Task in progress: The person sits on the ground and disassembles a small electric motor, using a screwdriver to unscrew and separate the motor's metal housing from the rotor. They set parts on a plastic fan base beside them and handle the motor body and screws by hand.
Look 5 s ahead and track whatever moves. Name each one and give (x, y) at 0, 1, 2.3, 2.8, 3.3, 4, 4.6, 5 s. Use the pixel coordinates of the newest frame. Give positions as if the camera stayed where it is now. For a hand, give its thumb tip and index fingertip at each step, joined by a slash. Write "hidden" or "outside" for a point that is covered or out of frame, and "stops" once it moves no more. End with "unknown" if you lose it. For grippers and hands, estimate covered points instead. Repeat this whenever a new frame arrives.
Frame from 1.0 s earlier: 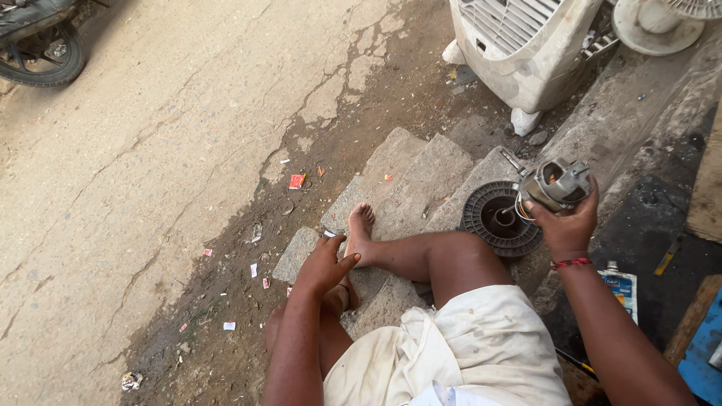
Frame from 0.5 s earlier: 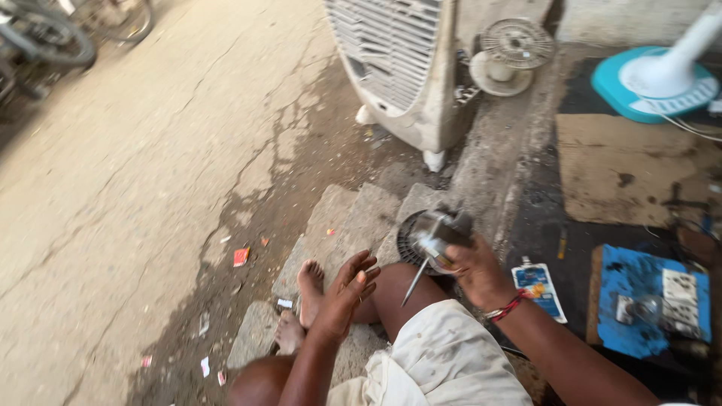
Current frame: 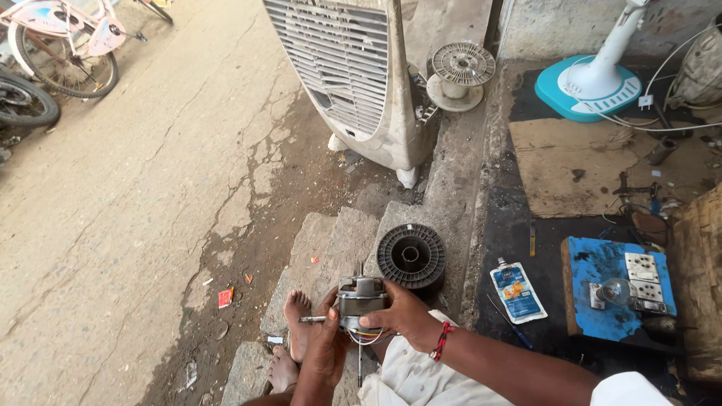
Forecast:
small grey metal electric motor: (362, 306) (348, 309) (280, 316) (256, 331) (226, 338) (203, 343) (236, 309) (261, 284)
left hand: (331, 308)/(340, 289) (326, 320)/(334, 297) (243, 334)/(265, 311) (219, 353)/(239, 320) (190, 365)/(211, 327) (172, 369)/(188, 329) (205, 331)/(221, 291) (232, 298)/(257, 264)
right hand: (364, 321)/(360, 289) (348, 337)/(351, 305) (431, 263)/(420, 264) (530, 344)/(533, 330) (549, 374)/(555, 350) (530, 375)/(536, 353) (530, 382)/(536, 359) (536, 399)/(543, 374)

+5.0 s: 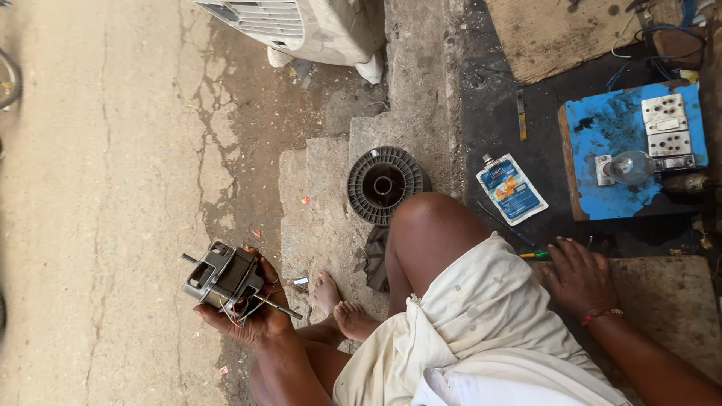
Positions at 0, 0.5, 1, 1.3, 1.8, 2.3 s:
small grey metal electric motor: (224, 281) (259, 228) (263, 237) (256, 242) (250, 240) (243, 250)
left hand: (197, 311)/(213, 261) (226, 250)/(244, 207) (231, 260)/(249, 221) (225, 265)/(245, 227) (222, 264)/(241, 226) (219, 270)/(236, 230)
right hand: (547, 272)/(553, 246) (549, 269)/(556, 244) (538, 256)/(546, 233) (540, 264)/(551, 241) (635, 302)/(647, 289) outside

